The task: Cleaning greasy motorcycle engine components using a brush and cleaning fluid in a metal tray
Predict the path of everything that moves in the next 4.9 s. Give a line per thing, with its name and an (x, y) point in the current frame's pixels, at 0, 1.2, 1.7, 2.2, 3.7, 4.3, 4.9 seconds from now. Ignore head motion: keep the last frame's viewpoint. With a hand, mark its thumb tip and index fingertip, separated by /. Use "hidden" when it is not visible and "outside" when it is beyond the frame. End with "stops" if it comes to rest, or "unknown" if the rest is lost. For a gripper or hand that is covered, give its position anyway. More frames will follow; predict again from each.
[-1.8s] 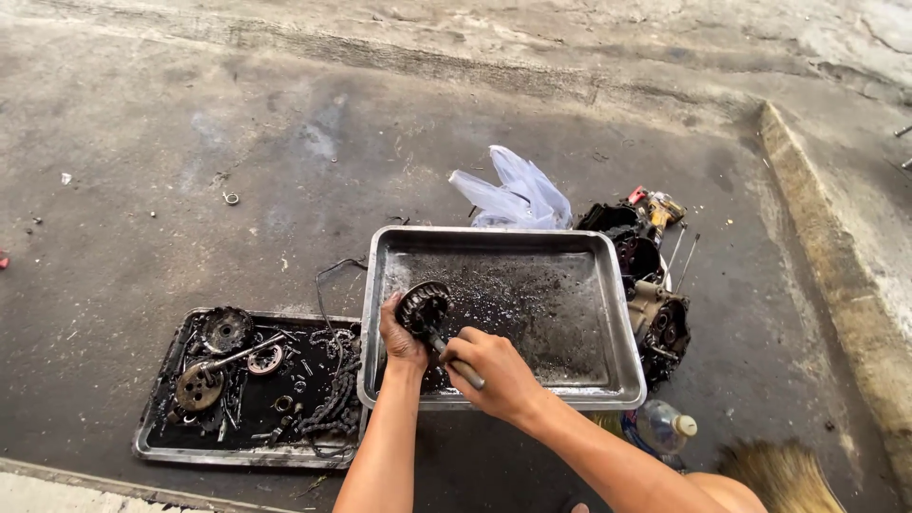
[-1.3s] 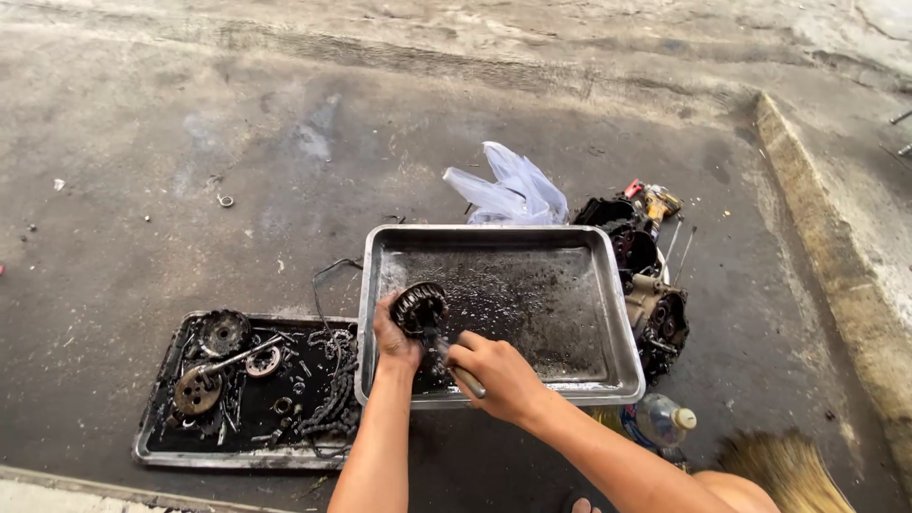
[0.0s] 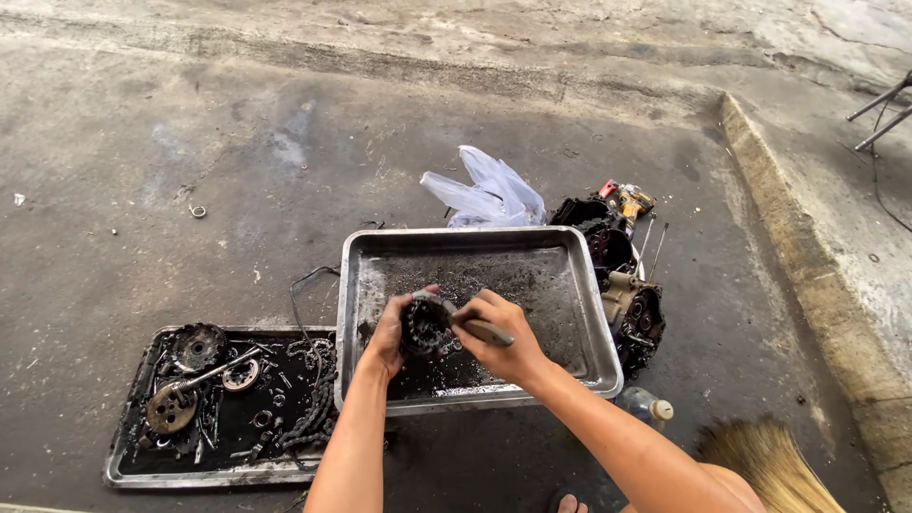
round toothed metal clutch hub: (426, 322) (400, 308) (417, 311) (425, 303) (406, 318) (412, 319) (415, 322)
paintbrush with wooden handle: (472, 323) (438, 374) (444, 344) (451, 346) (452, 338) (461, 329) (459, 338)
left hand: (409, 292)/(432, 282) (375, 286)/(398, 286) (399, 289)/(409, 293) (402, 280)/(421, 286) (385, 292)/(411, 285) (398, 291)/(413, 294) (404, 288)/(413, 299)
right hand: (456, 337)/(459, 328) (432, 381)/(431, 372) (433, 349)/(436, 341) (438, 344)/(443, 336) (436, 351)/(439, 343) (450, 342)/(450, 333) (452, 351)/(450, 344)

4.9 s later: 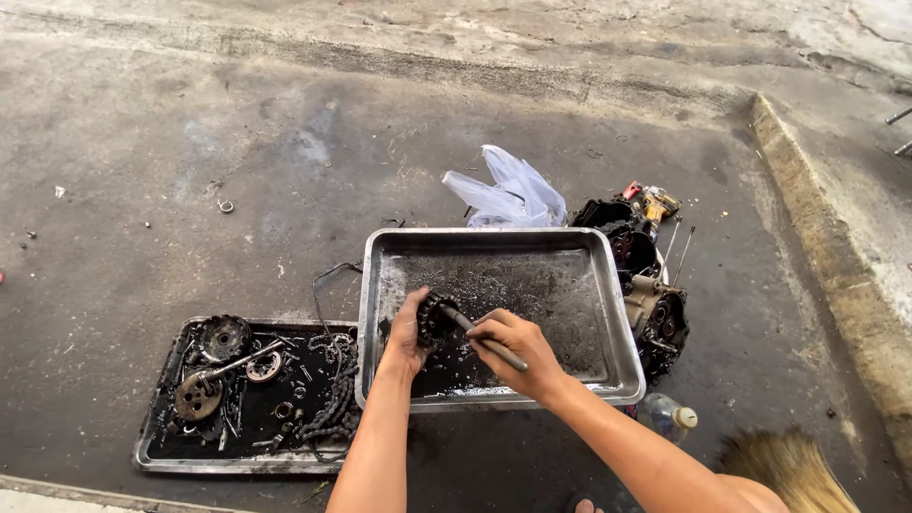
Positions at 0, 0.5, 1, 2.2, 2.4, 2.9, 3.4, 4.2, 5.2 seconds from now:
round toothed metal clutch hub: (436, 319) (443, 318) (410, 305) (434, 299) (425, 295) (447, 297) (469, 325) (492, 335) (477, 333)
paintbrush with wooden handle: (482, 336) (495, 330) (476, 361) (466, 352) (502, 358) (526, 367) stops
clear plastic bottle of yellow cleaning fluid: (657, 416) (657, 416) (657, 416) (657, 416) (657, 416) (657, 416) (634, 421) (661, 368) (660, 360)
left hand: (426, 285)/(434, 296) (429, 288)/(443, 297) (389, 279)/(417, 281) (416, 282)/(433, 268) (408, 274)/(425, 257) (433, 275)/(450, 263) (448, 306)/(482, 282) (477, 304)/(501, 304) (458, 308)/(475, 302)
right hand: (475, 349)/(473, 342) (477, 338)/(479, 333) (463, 370)/(463, 363) (452, 358)/(455, 354) (489, 369)/(487, 363) (617, 445)/(618, 448) (608, 424)/(646, 418) (628, 377)/(630, 324) (608, 365)/(585, 309)

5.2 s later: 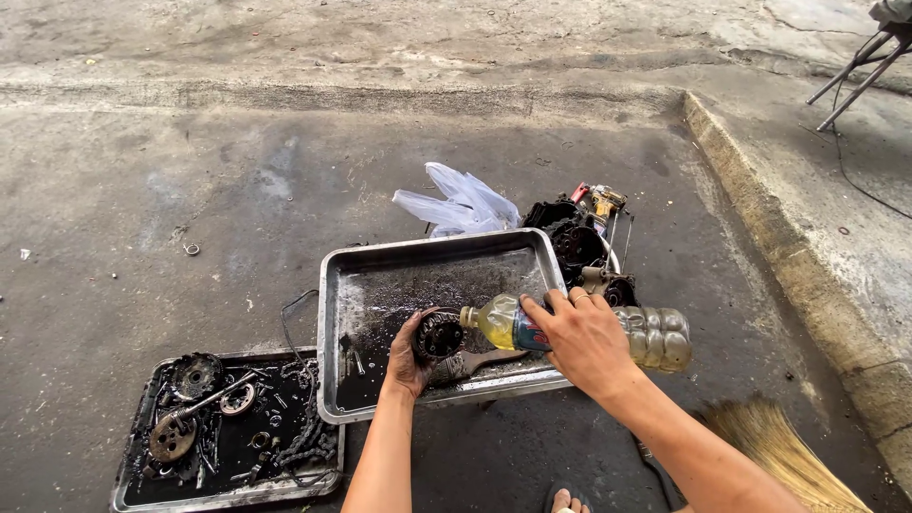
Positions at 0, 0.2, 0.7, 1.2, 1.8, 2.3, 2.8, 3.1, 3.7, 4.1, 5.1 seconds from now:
round toothed metal clutch hub: (437, 336) (435, 335) (434, 334) (425, 326) (417, 326) (407, 325) (404, 323) (408, 323) (406, 320) (409, 316) (397, 317)
clear plastic bottle of yellow cleaning fluid: (581, 331) (584, 328) (578, 331) (575, 332) (570, 334) (570, 331) (575, 332) (575, 332) (575, 338) (570, 346) (575, 357)
left hand: (415, 315)/(433, 308) (407, 315)/(428, 310) (405, 315)/(428, 309) (414, 313)/(419, 298) (386, 307)/(397, 306) (377, 303)/(386, 312) (381, 297)/(374, 324) (389, 298)/(379, 328) (368, 308)/(382, 322) (368, 304)/(385, 312) (365, 307)/(389, 307)
right hand: (557, 349)/(527, 298) (560, 343)/(529, 296) (555, 348)/(523, 297) (545, 340)/(517, 304) (535, 328)/(509, 307) (541, 330)/(508, 299) (543, 331)/(511, 299) (540, 327)/(513, 298) (534, 332)/(512, 309) (535, 346)/(513, 315) (531, 354)/(511, 338)

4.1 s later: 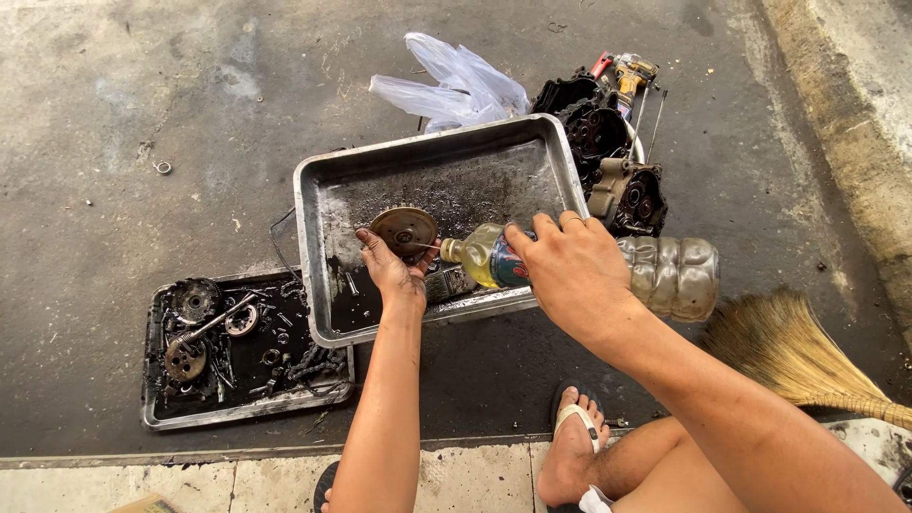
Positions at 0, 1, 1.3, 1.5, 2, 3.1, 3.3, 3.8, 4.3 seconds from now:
round toothed metal clutch hub: (403, 234) (389, 236) (401, 241) (394, 240) (398, 248) (436, 249) (432, 277) (416, 288) (400, 275)
clear plastic bottle of yellow cleaning fluid: (584, 268) (588, 281) (584, 287) (594, 285) (584, 293) (607, 269) (604, 264) (592, 264) (599, 262)
left hand: (355, 224)/(378, 231) (350, 228)/(380, 226) (354, 231)/(393, 230) (354, 234)/(388, 233) (369, 229)/(395, 238) (448, 279)/(435, 227) (441, 302)/(446, 252) (408, 304)/(423, 272) (418, 285)/(423, 253)
right hand: (543, 263)/(518, 229) (539, 273)/(516, 256) (534, 282)/(510, 262) (541, 280)/(518, 263) (526, 286)/(508, 272) (553, 268)/(531, 248) (556, 259)/(534, 240) (538, 253)/(520, 244) (551, 252)/(530, 240)

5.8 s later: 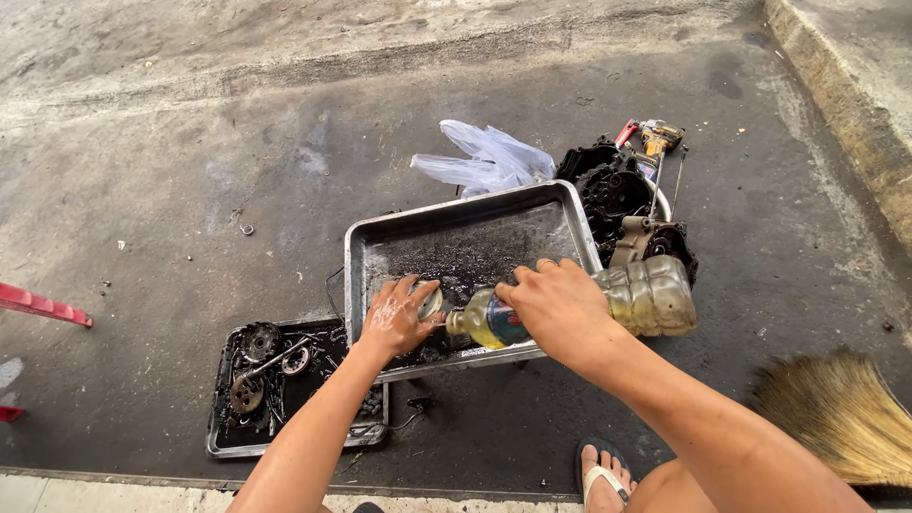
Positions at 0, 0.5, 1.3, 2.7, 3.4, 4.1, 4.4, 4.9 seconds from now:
round toothed metal clutch hub: (425, 302) (424, 301) (426, 309) (414, 304) (411, 294) (405, 298) stops
left hand: (441, 316)/(434, 284) (435, 314)/(433, 279) (415, 268)/(441, 270) (399, 268)/(427, 271) (427, 293)/(419, 277) (375, 273)/(400, 269) (385, 269)/(421, 271) (387, 271)/(417, 264)
right hand: (528, 300)/(512, 296) (534, 306)/(511, 298) (549, 288)/(527, 274) (531, 295)/(507, 279) (528, 298)/(508, 289) (521, 302)/(496, 285) (527, 293)/(500, 274) (535, 285)/(508, 271)

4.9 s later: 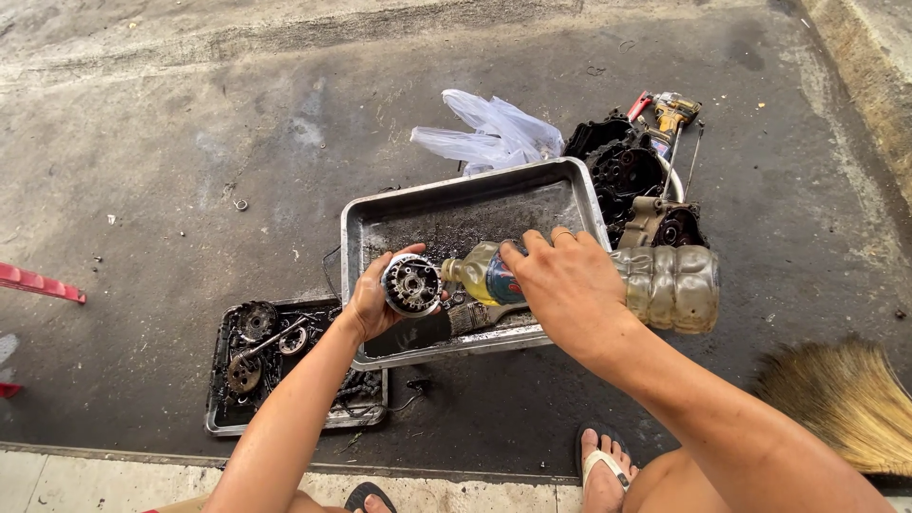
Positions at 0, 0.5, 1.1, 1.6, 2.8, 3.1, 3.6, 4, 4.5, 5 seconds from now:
round toothed metal clutch hub: (412, 284) (412, 287) (402, 277) (400, 271) (407, 273) (403, 272) (393, 275) (395, 276) (400, 274) (403, 266)
clear plastic bottle of yellow cleaning fluid: (584, 281) (591, 276) (589, 278) (582, 280) (579, 290) (575, 291) (571, 289) (572, 290) (575, 284) (612, 230)
left hand: (389, 251)/(420, 243) (389, 250)/(417, 248) (414, 257)/(408, 242) (406, 254)/(407, 247) (402, 253)/(411, 256) (416, 261)/(410, 251) (392, 252)/(395, 268) (392, 250)/(395, 269) (397, 251)/(402, 265) (381, 246)/(400, 245)
right hand: (544, 269)/(515, 253) (548, 264)/(521, 251) (545, 267)/(523, 257) (543, 269)/(517, 255) (532, 280)/(507, 263) (529, 283)/(503, 263) (524, 285)/(500, 263) (523, 282)/(500, 265) (538, 283)/(508, 259) (595, 248)/(622, 189)

